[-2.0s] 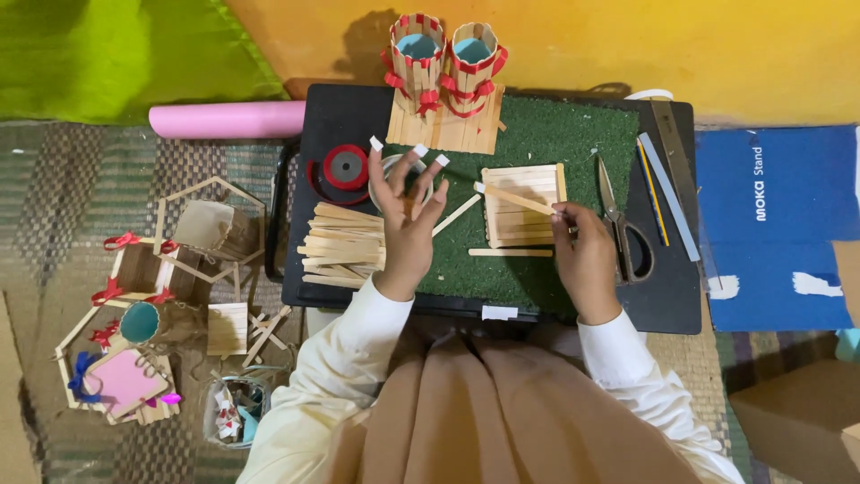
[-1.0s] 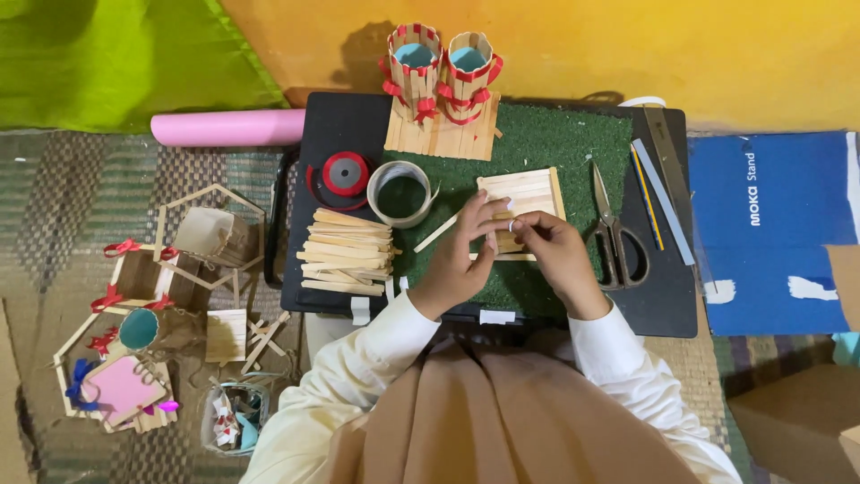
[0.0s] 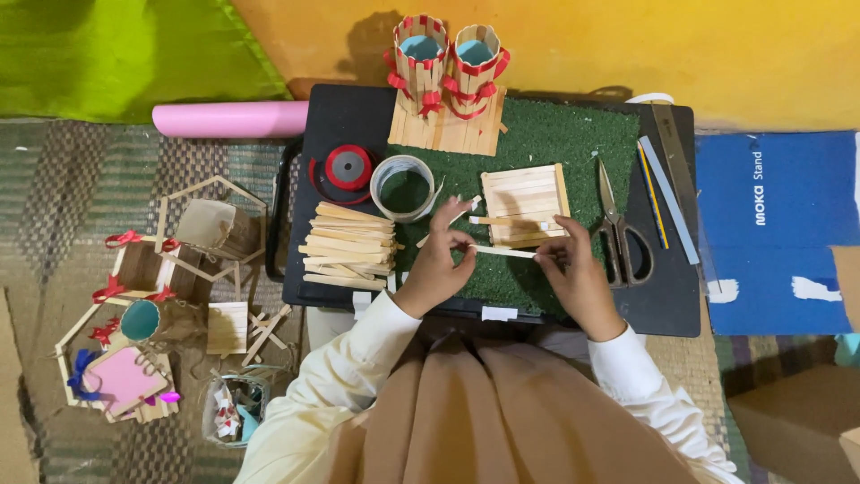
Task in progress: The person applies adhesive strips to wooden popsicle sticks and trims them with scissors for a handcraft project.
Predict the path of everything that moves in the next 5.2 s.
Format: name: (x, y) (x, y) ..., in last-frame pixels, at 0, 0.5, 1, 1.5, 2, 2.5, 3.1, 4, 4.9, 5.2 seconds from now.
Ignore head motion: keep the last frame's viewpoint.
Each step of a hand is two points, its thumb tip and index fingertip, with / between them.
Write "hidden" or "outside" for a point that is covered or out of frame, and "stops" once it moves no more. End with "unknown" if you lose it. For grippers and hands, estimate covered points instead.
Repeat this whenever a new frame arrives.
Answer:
wooden popsicle stick: (505, 251) (494, 215) (477, 213) (491, 226) (499, 232) (503, 237) (501, 244) (474, 205) (524, 253) (529, 267)
left hand: (471, 250)/(455, 196) (512, 226)/(440, 172) (503, 217)/(414, 182) (512, 229)/(441, 188) (513, 235)/(467, 196) (518, 239)/(484, 207) (517, 243)/(473, 217) (496, 214)/(411, 168) (511, 279)/(546, 210) (520, 289)/(550, 207)
right hand: (539, 260)/(557, 218) (542, 236)/(577, 197) (537, 230)/(539, 232) (528, 244)/(538, 244) (526, 244)/(536, 247) (527, 243)/(536, 245) (527, 239)/(539, 240) (520, 229)/(520, 217) (560, 209)/(557, 197) (575, 208)/(570, 202)

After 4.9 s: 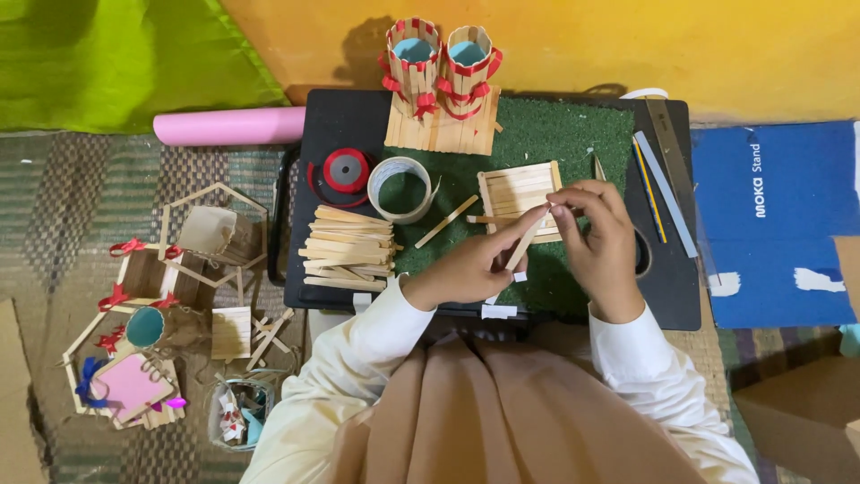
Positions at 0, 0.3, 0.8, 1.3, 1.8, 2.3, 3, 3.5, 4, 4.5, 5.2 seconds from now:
wooden popsicle stick: (520, 250) (525, 264) (520, 230) (514, 218) (517, 223) (516, 224) (517, 228) (511, 232) (511, 237) (503, 225) (503, 236)
left hand: (508, 277)/(541, 207) (517, 286)/(545, 203) (507, 251)/(508, 170) (510, 225)/(478, 152) (513, 233)/(480, 159) (511, 234)/(481, 163) (511, 231)/(494, 164) (510, 235)/(460, 159) (508, 237)/(468, 159) (463, 204)/(418, 134) (486, 234)/(480, 170)
right hand: (555, 206)/(551, 194) (569, 204)/(564, 198) (545, 210)/(575, 175) (551, 211)/(548, 203) (536, 211)/(536, 206) (539, 212)/(535, 209) (542, 208)/(567, 187) (529, 220)/(530, 207) (526, 224)/(529, 217) (547, 220)/(548, 209) (520, 220)/(518, 211)

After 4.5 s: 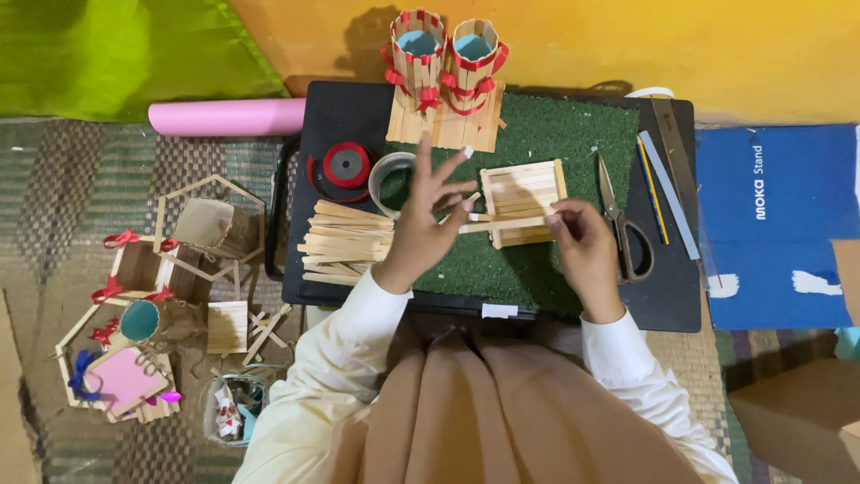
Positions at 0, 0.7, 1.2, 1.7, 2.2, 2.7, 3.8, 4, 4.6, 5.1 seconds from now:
wooden popsicle stick: (454, 212) (454, 212) (447, 217) (442, 220) (509, 224) (521, 232) (514, 243) stops
left hand: (466, 203)/(423, 131) (489, 233)/(485, 169) (472, 217)/(481, 161) (459, 211)/(487, 155) (511, 242)/(501, 160) (512, 238)/(522, 219) (496, 246)/(507, 241) (496, 245)/(504, 243) (496, 247)/(505, 239) (506, 242)/(517, 233)
right hand: (550, 220)/(552, 209) (524, 220)/(521, 211) (549, 212)/(547, 216) (550, 213)/(548, 210) (534, 220)/(562, 187) (564, 217)/(568, 213) (545, 236)/(540, 222) (544, 239)/(541, 217) (533, 237)/(547, 211) (535, 229)/(524, 225)

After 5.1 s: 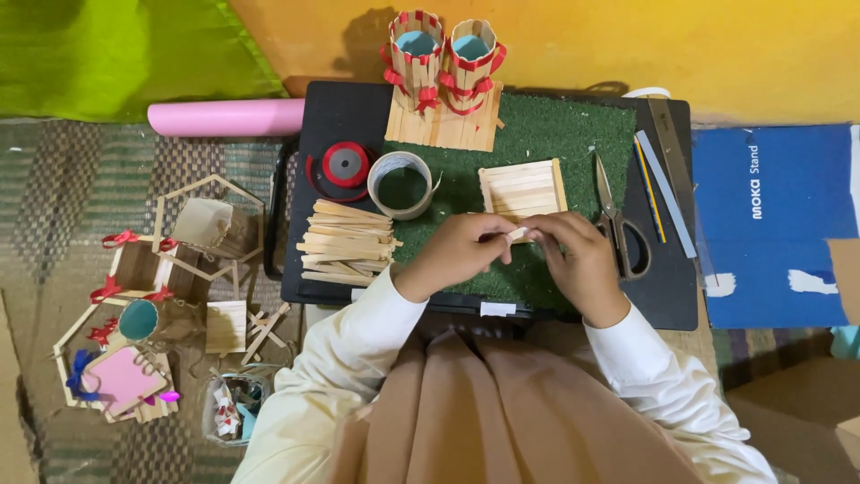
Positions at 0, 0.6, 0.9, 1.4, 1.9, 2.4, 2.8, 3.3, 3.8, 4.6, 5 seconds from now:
wooden popsicle stick: (503, 237) (503, 237) (503, 237) (503, 237) (503, 229) (504, 222) (519, 254) (519, 253) (520, 264) (525, 273) (522, 276)
wooden popsicle stick: (512, 237) (469, 209) (447, 226) (443, 225) stops
left hand: (505, 241)/(516, 232) (452, 230)/(463, 216) (435, 248)/(437, 241) (439, 243)/(432, 220) (473, 247)/(478, 237) (503, 225)/(504, 200) (518, 248)/(515, 214) (523, 249)/(530, 218) (523, 256)/(526, 222) (527, 262)/(529, 228) (521, 256)/(519, 226)
right hand: (534, 229)/(523, 224) (540, 226)/(544, 198) (547, 231)/(540, 215) (541, 230)/(534, 220) (536, 228)/(530, 214) (517, 243)/(522, 230) (541, 219)/(537, 211) (539, 227)/(536, 218) (543, 228)/(536, 221) (549, 231)/(541, 230) (542, 240)/(523, 229)

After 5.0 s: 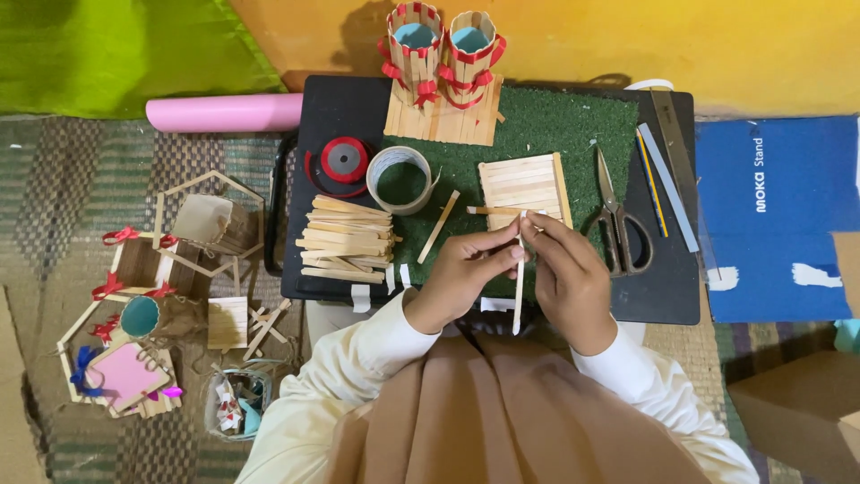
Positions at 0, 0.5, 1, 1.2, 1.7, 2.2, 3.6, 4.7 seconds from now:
wooden popsicle stick: (520, 273) (508, 250) (505, 260) (505, 263) (496, 284) (496, 285) (451, 196) (467, 201)
left hand: (519, 252)/(517, 221) (505, 258)/(513, 239) (507, 259)/(520, 243) (505, 263)/(515, 251) (509, 273)/(523, 259) (513, 264)/(523, 238) (425, 183)/(411, 174) (485, 210)/(483, 188)
right hand: (541, 235)/(521, 224) (541, 237)/(532, 226) (533, 231)/(524, 243) (552, 228)/(530, 228) (544, 237)/(533, 234) (535, 235)/(531, 228) (559, 225)/(561, 225) (674, 245)/(677, 239)

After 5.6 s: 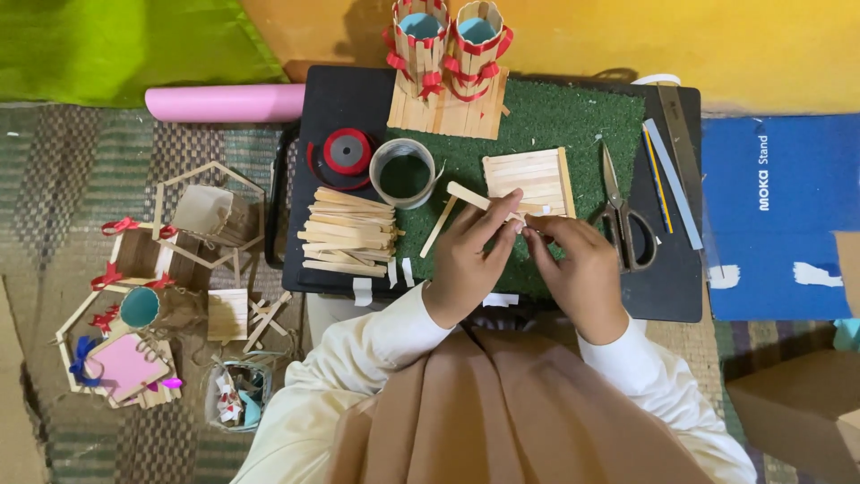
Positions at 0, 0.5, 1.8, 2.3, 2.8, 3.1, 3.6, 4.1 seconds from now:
wooden popsicle stick: (517, 208) (517, 208) (517, 208) (517, 208) (514, 207) (515, 198) (459, 195) (462, 190)
wooden popsicle stick: (485, 204) (491, 204) (468, 189) (545, 228) (605, 200) (614, 198) (601, 183) (580, 225)
square popsicle stick panel: (528, 191) (528, 191) (528, 191) (528, 191) (528, 191) (528, 191) (528, 191) (523, 226)
left hand: (518, 224)/(520, 190) (516, 229)/(528, 201) (482, 209)/(443, 152) (538, 249)/(537, 236) (500, 209)/(512, 200) (488, 209)/(503, 200) (488, 218)/(484, 202) (485, 233)/(486, 208)
right hand: (532, 229)/(531, 222) (533, 241)/(527, 237) (676, 225)/(681, 219) (548, 233)/(545, 220) (608, 205)/(612, 201) (615, 202)/(619, 198) (600, 185)/(606, 182) (580, 227)/(586, 222)

